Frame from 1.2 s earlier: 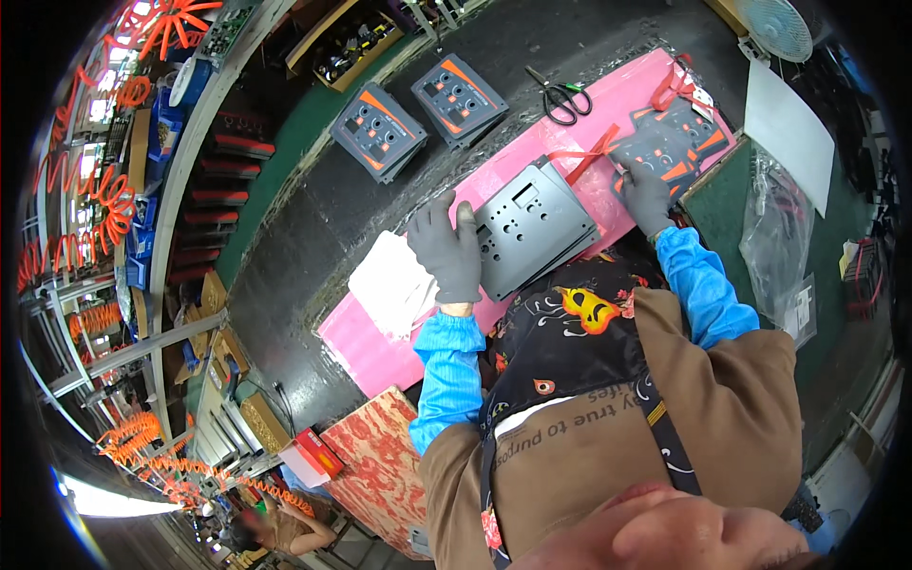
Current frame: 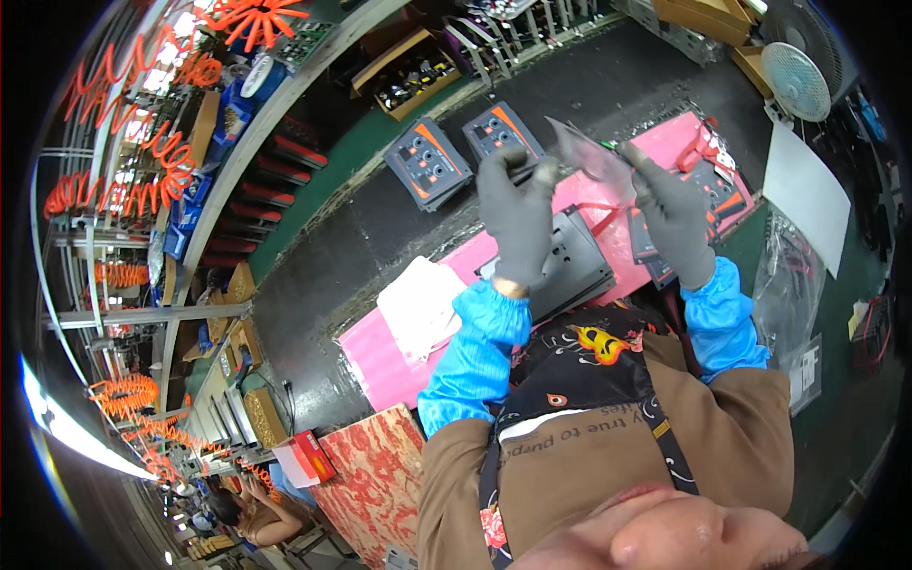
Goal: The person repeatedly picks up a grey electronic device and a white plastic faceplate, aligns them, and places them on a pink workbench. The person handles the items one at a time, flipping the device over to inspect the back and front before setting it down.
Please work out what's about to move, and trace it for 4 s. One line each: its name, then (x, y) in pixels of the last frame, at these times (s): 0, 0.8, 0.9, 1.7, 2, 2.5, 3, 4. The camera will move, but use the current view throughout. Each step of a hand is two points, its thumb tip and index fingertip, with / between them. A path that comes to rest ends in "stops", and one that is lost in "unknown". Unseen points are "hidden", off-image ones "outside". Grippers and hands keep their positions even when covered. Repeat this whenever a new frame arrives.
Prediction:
grey and orange faceplate overlay: (593, 160) (517, 180) (520, 180) (506, 209) (535, 205) (585, 161) (484, 204) (540, 272)
white backing paper: hidden hidden hidden (503, 207) (493, 231) (422, 292) (417, 305) (417, 305)
left hand: (549, 167)/(535, 159) (553, 199)/(558, 206) (554, 199)/(559, 205) (550, 213)/(546, 222) (423, 263)/(449, 248) (414, 327)/(418, 336) (476, 210)/(469, 214) (498, 304)/(500, 310)
right hand: (635, 188)/(624, 160) (575, 221)/(555, 177) (576, 219)/(556, 175) (566, 208)/(544, 193) (594, 168)/(568, 177) (657, 152)/(643, 151) (542, 217)/(538, 205) (597, 244)/(605, 244)

